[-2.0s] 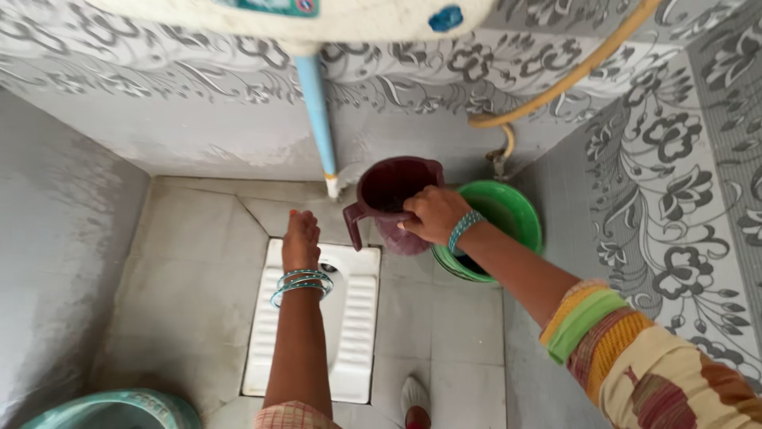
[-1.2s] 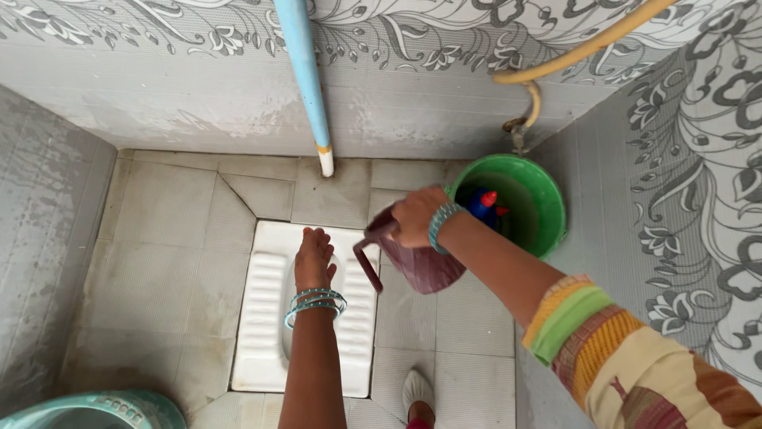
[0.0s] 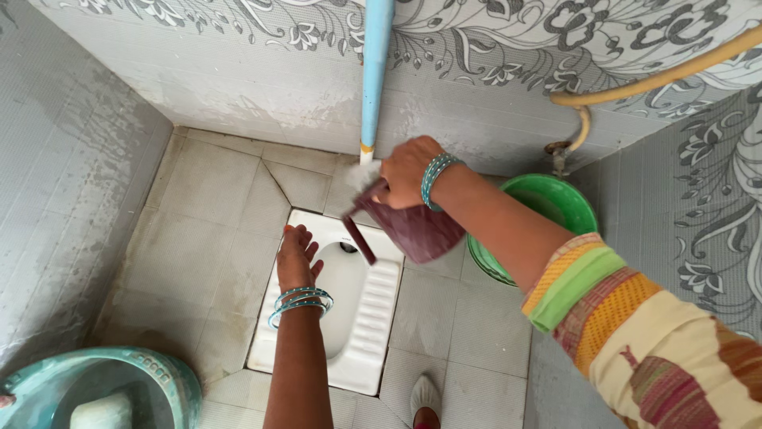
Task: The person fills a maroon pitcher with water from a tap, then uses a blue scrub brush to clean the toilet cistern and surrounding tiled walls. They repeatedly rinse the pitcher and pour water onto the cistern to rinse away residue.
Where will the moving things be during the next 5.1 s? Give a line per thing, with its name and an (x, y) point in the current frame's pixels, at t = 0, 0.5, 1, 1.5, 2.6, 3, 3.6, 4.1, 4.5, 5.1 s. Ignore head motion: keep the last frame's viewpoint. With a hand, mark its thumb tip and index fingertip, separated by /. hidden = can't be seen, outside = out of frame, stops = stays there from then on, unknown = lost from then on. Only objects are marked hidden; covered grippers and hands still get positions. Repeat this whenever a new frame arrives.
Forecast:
maroon plastic pitcher: (411, 220) (393, 234) (345, 262) (181, 166) (239, 395) outside outside outside outside outside
left hand: (295, 229)/(301, 227) (259, 247)/(269, 243) (174, 244)/(205, 242) (88, 260)/(133, 252) outside/(133, 400) outside outside outside outside outside
right hand: (382, 202)/(403, 187) (400, 261)/(414, 246) (305, 244)/(333, 225) (156, 173)/(198, 150) (236, 422)/(248, 401) outside outside outside outside outside

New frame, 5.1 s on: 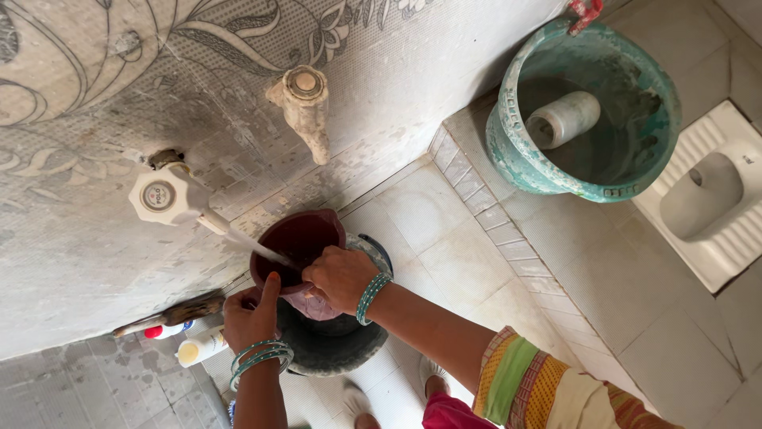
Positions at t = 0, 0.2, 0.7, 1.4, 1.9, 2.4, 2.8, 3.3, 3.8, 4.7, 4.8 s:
maroon plastic pitcher: (300, 260) (303, 255) (284, 248) (263, 247) (272, 254) (308, 269) (346, 279) (352, 282) (360, 277) (383, 292) (384, 294)
dark grey bucket: (331, 312) (331, 312) (331, 312) (331, 312) (331, 312) (331, 312) (331, 312) (316, 274) (328, 261) (355, 284) (359, 297)
white tap knob: (158, 197) (158, 197) (158, 197) (128, 206) (143, 189) (187, 174) stops
left hand: (276, 276)/(259, 296) (276, 267)/(257, 281) (211, 204)/(104, 168) (201, 196)/(130, 180) (184, 168)/(123, 195) (197, 252)/(193, 248) (307, 312)/(307, 307) (352, 348)/(349, 332) (375, 334)/(367, 320) (372, 347)/(359, 344) (357, 320)/(351, 324)
right hand: (310, 296)/(312, 282) (307, 290)/(312, 276) (277, 281)/(289, 267) (253, 274)/(265, 263) (268, 283)/(275, 268) (310, 297)/(317, 285) (356, 311)/(355, 299) (361, 310)/(361, 301) (371, 308)/(370, 302) (385, 322)/(386, 316) (385, 321)/(386, 314)

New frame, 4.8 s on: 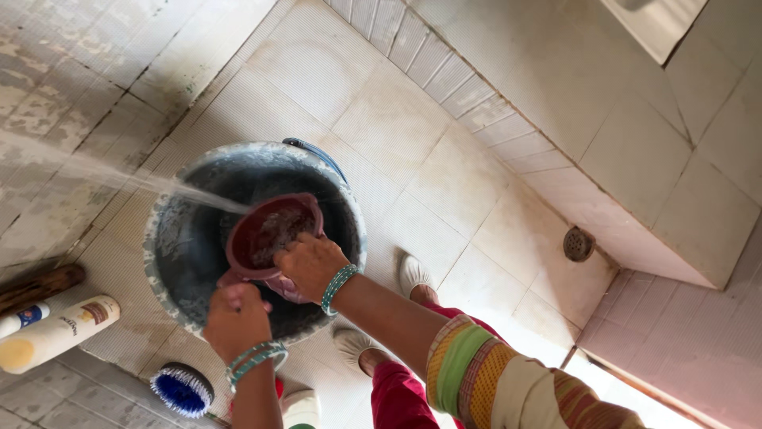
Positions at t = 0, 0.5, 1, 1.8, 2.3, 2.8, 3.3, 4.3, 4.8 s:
maroon plastic pitcher: (275, 241) (293, 246) (303, 272) (212, 228) (249, 187) (555, 52) (682, 41) outside outside
left hand: (257, 287)/(255, 294) (263, 240)/(265, 233) (261, 238)/(266, 232) (175, 250)/(178, 241) (179, 207)/(153, 185) (460, 18)/outside outside outside outside
right hand: (290, 273)/(289, 265) (293, 258)/(292, 250) (291, 263)/(290, 258) (246, 277)/(251, 278) (297, 263)/(283, 252) (560, 150)/(554, 131) (672, 97)/(671, 84) outside outside

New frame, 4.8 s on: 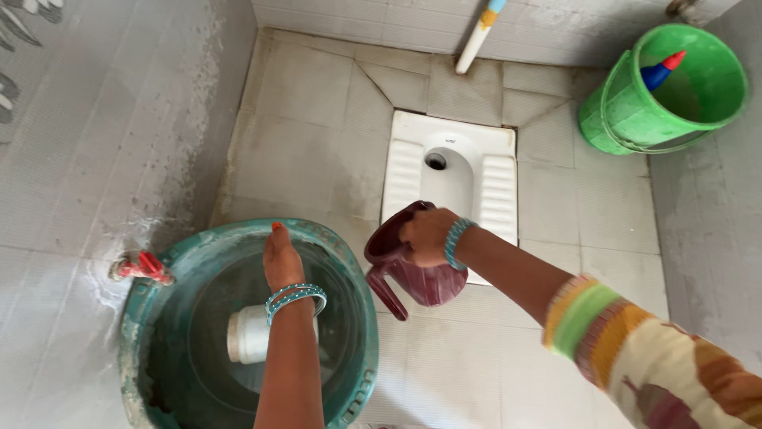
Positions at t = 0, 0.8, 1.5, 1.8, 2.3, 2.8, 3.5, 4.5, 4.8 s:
maroon plastic pitcher: (417, 256) (384, 176) (422, 237) (394, 172) (466, 278) (596, 274) (574, 295) outside outside
left hand: (275, 222)/(278, 228) (284, 221)/(290, 220) (289, 230)/(299, 229) (301, 229)/(309, 226) (402, 237)/(396, 241) (513, 242)/(501, 249) (506, 280)/(495, 283) outside outside
right hand: (405, 256)/(415, 247) (387, 196)/(403, 187) (384, 218)/(415, 204) (394, 191)/(405, 181) (467, 276)/(478, 277) (603, 229)/(615, 246) (582, 308)/(579, 282) outside outside

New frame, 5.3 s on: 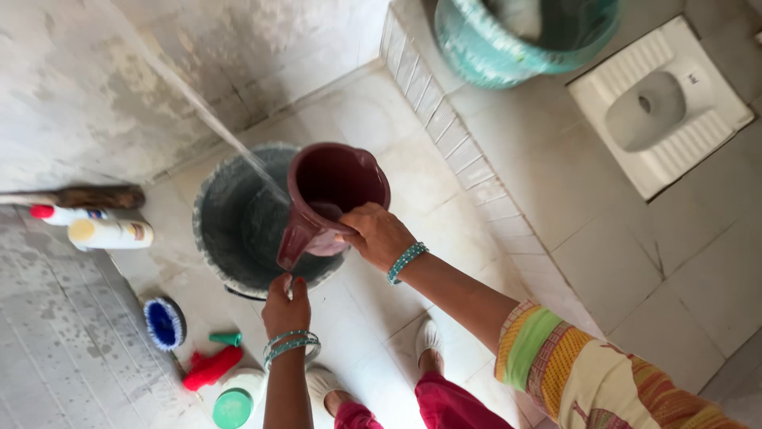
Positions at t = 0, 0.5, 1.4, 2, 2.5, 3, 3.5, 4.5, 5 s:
maroon plastic pitcher: (336, 197) (329, 190) (317, 226) (299, 227) (328, 223) (321, 221) (287, 216) (434, 214) (454, 205)
left hand: (301, 279)/(288, 274) (329, 287)/(312, 271) (324, 308)/(321, 286) (268, 263)/(262, 254) (273, 253)/(251, 228) (268, 248)/(244, 231) (267, 246)/(243, 228) (405, 224)/(384, 223) (413, 187)/(398, 191)
right hand: (340, 236)/(343, 228) (326, 229)/(333, 221) (327, 256)/(324, 246) (310, 250)/(305, 245) (296, 243)/(296, 229) (303, 234)/(302, 226) (299, 239)/(303, 238) (462, 254)/(450, 250) (466, 243)/(460, 236)

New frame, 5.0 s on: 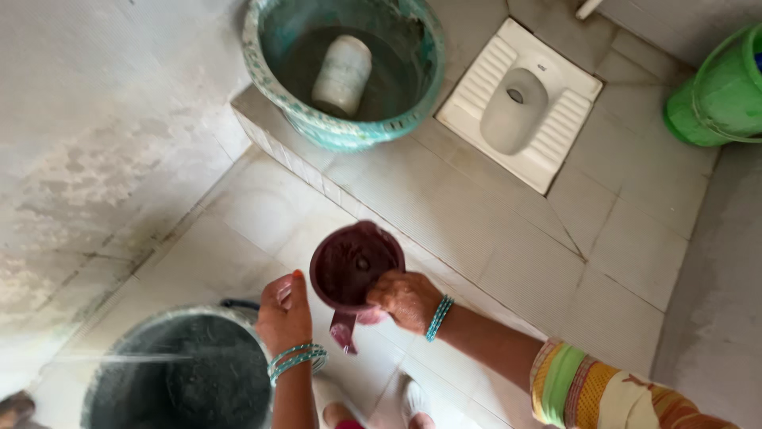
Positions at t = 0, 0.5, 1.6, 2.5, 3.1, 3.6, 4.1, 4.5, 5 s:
maroon plastic pitcher: (357, 271) (262, 195) (310, 192) (439, 203) (476, 261) (507, 262) (561, 301) (618, 298) (618, 367)
left hand: (298, 272)/(291, 276) (173, 213)/(184, 224) (226, 198)/(236, 210) (388, 190)/(371, 203) (461, 201)/(433, 214) (500, 213)/(469, 225) (547, 225)/(517, 234) (586, 244)/(555, 248) (616, 281)/(583, 282)
right hand: (381, 307)/(372, 302) (263, 183)/(272, 178) (318, 213)/(321, 210) (439, 225)/(444, 223) (487, 241)/(492, 256) (511, 266)/(514, 270) (591, 296)/(583, 306) (613, 302)/(612, 310) (648, 353)/(640, 357)

